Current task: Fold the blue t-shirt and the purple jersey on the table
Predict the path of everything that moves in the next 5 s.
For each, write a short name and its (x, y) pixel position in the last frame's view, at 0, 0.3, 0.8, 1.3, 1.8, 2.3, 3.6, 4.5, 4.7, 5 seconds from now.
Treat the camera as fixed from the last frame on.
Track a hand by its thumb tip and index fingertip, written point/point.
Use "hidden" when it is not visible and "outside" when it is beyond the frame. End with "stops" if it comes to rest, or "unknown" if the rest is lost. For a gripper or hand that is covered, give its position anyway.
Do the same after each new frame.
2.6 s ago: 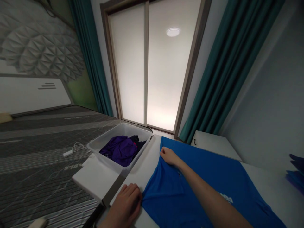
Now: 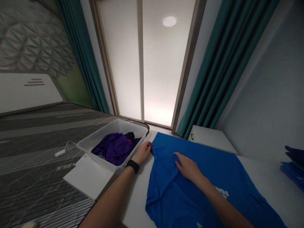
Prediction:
left hand: (150, 145)/(153, 146) (150, 148)/(154, 148) (151, 149)/(152, 151) (151, 149)/(152, 150) (160, 195)/(160, 186) (147, 207)/(147, 212) (152, 148)/(154, 147) (153, 149)/(154, 149) (155, 151)/(158, 149) (162, 164)/(161, 151)
right hand: (176, 161)/(173, 154) (167, 148)/(164, 145) (159, 145)/(158, 143) (169, 156)/(168, 148) (176, 160)/(171, 151) (180, 165)/(173, 156) (156, 169)/(153, 158) (162, 146)/(162, 146) (164, 146)/(162, 145) (164, 153)/(158, 148)

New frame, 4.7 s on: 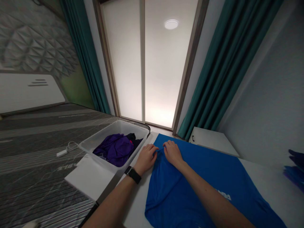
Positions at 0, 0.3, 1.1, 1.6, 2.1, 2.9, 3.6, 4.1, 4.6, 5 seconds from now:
left hand: (156, 153)/(159, 150) (164, 166)/(162, 153) (156, 205)/(161, 175) (153, 193)/(158, 172) (154, 206)/(158, 178) (156, 172)/(161, 159) (162, 166)/(161, 154) (159, 164)/(161, 154) (158, 164)/(160, 151) (154, 203)/(159, 177)
right hand: (165, 148)/(163, 146) (165, 155)/(160, 150) (159, 162)/(160, 150) (161, 159)/(162, 148) (155, 172)/(157, 157) (163, 167)/(162, 156) (163, 168)/(163, 157) (154, 185)/(160, 164) unknown

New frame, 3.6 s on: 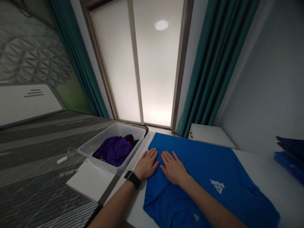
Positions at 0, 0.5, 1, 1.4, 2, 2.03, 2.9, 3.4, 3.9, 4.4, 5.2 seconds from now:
left hand: (159, 162)/(159, 152) (157, 161)/(158, 152) (155, 161)/(156, 149) (152, 197)/(156, 172) (148, 206)/(155, 174) (148, 206)/(155, 174) (148, 206)/(156, 175) (148, 205)/(155, 173) (173, 214)/(173, 179) (171, 220)/(172, 183) (178, 222)/(183, 192)
right hand: (160, 164)/(160, 154) (151, 181)/(158, 161) unknown

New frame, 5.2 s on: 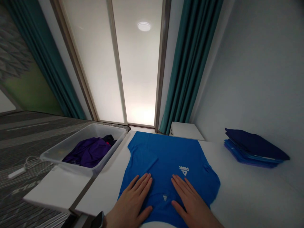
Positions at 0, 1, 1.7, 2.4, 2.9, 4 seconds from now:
left hand: (149, 207)/(154, 180) (174, 196)/(179, 174) (195, 172)/(196, 171) (201, 182)/(205, 175) (198, 176)/(203, 165) (193, 176)/(204, 173)
right hand: (172, 202)/(170, 179) (182, 179)/(177, 167) (206, 166)/(198, 162) (210, 169)/(208, 172) (212, 171)/(204, 164) (220, 175)/(212, 168)

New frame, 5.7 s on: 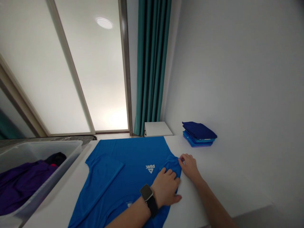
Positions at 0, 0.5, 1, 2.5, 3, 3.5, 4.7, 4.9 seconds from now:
left hand: (184, 199)/(177, 186) (176, 176)/(179, 177) (159, 160)/(160, 165) (156, 179)/(158, 164) (146, 166)/(149, 160) (140, 162)/(140, 163) (153, 179)/(154, 176) (152, 176)/(154, 175)
right hand: (180, 159)/(181, 161) (180, 158)/(181, 160) (180, 154)/(172, 150) (160, 151)/(157, 146) (160, 150)/(158, 146) (162, 150)/(158, 147) (166, 179)/(165, 181) (168, 187)/(172, 188)

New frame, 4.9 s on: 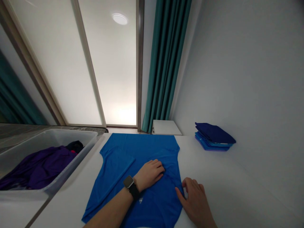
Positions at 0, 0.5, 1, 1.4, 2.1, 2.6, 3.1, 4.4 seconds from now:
left hand: (162, 174)/(164, 173) (160, 167)/(161, 169) (160, 168)/(160, 170) (160, 167)/(161, 169) outside/(181, 214) (179, 218)/(182, 220) (150, 158)/(151, 160) (147, 153)/(149, 156)
right hand: (178, 187)/(182, 190) (184, 195)/(183, 199) (179, 190)/(179, 189) (182, 191)/(181, 190) (191, 190)/(185, 180) (191, 202)/(184, 198) (190, 199)/(186, 201) (187, 198)/(186, 192)

